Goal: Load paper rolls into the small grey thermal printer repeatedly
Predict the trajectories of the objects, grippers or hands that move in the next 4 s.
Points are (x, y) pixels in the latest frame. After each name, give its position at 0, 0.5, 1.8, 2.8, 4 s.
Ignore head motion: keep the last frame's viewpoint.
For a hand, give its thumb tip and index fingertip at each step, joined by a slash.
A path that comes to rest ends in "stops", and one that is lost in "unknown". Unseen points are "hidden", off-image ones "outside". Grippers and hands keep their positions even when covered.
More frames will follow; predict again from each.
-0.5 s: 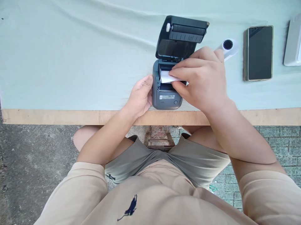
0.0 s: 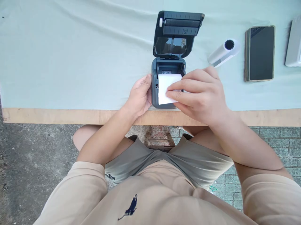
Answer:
white paper roll with narrow core: (169, 84) (169, 84) (170, 96) stops
left hand: (150, 72)/(158, 78) (153, 71)/(160, 77) (165, 84)/(164, 77) (157, 72)/(163, 77) (151, 71)/(161, 77)
right hand: (173, 88)/(169, 98) (170, 95)/(166, 98) (174, 78)/(174, 56) (172, 82)/(175, 61) (178, 81)/(171, 63)

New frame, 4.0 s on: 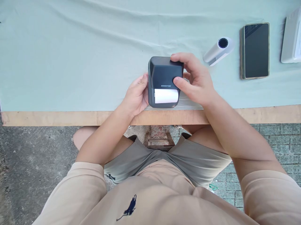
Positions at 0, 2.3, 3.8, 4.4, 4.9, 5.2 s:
white paper roll with narrow core: (166, 96) (166, 96) (190, 61) (223, 41) (201, 51) (195, 53)
left hand: (146, 71)/(156, 77) (151, 75)/(159, 79) (149, 73)/(156, 77) stops
right hand: (172, 81)/(165, 63) (206, 16)/(190, 64) (196, 74)/(196, 47) (212, 43)/(216, 42) (192, 62)/(198, 53) (189, 65)/(193, 55)

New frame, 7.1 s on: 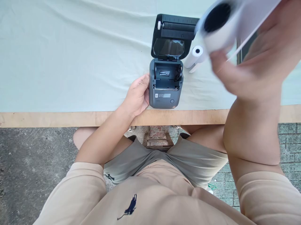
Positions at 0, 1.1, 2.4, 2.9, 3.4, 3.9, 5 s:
white paper roll with wide black core: (226, 25) (168, 75) (165, 83) (164, 82) (165, 83) (167, 85) (166, 96)
left hand: (148, 74)/(155, 79) (149, 73)/(157, 75) (147, 72)/(158, 75) (146, 73)/(156, 78) (150, 73)/(157, 78) (165, 93)/(160, 77) (162, 81)/(161, 79)
right hand: (207, 49)/(221, 17) (179, 75)/(172, 76) (162, 99)/(165, 96) (162, 101)/(160, 95) (164, 100)/(163, 96) (207, 58)/(206, 32) (166, 82)/(165, 59)

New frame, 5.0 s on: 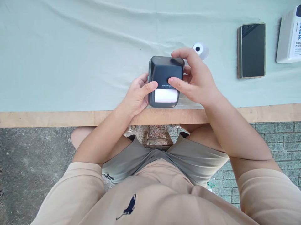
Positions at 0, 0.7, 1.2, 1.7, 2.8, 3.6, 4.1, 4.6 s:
left hand: (162, 80)/(161, 77) (152, 71)/(159, 77) (153, 74)/(159, 75) (152, 69)/(159, 78) (148, 73)/(155, 77) (147, 74)/(156, 77) (148, 76)/(156, 78) (147, 73)/(154, 78)
right hand: (166, 81)/(165, 57) (168, 80)/(167, 59) (167, 82)/(167, 60) (168, 81)/(167, 59) (165, 90)/(162, 60) (179, 52)/(176, 45) (191, 22)/(182, 41) (194, 44)/(187, 40)

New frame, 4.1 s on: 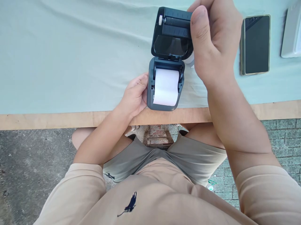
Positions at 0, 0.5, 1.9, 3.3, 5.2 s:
white paper roll with narrow core: (189, 59) (189, 59) (189, 59) (189, 59) (244, 5)
white paper roll with wide black core: (166, 84) (166, 84) (280, 5) (234, 32) (233, 47)
right hand: (192, 13)/(181, 37) (194, 39)/(187, 35) (276, 7)/(223, 9) (222, 50)/(241, 28) (233, 19)/outside

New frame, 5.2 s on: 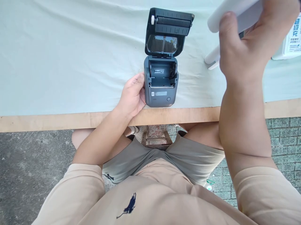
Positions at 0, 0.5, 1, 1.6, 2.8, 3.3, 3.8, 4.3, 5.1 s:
white paper roll with narrow core: (233, 13) (170, 71) (164, 75) (162, 76) (160, 80) (160, 80) (160, 79) (160, 81) (161, 81)
right hand: (225, 23)/outside (165, 63)/(160, 66) (166, 71)/(162, 72) (167, 70)/(168, 80) (157, 95)/(165, 98) (156, 94)/(163, 97) (156, 95)/(160, 97) (158, 107)/(160, 100) (161, 111)/(156, 100)

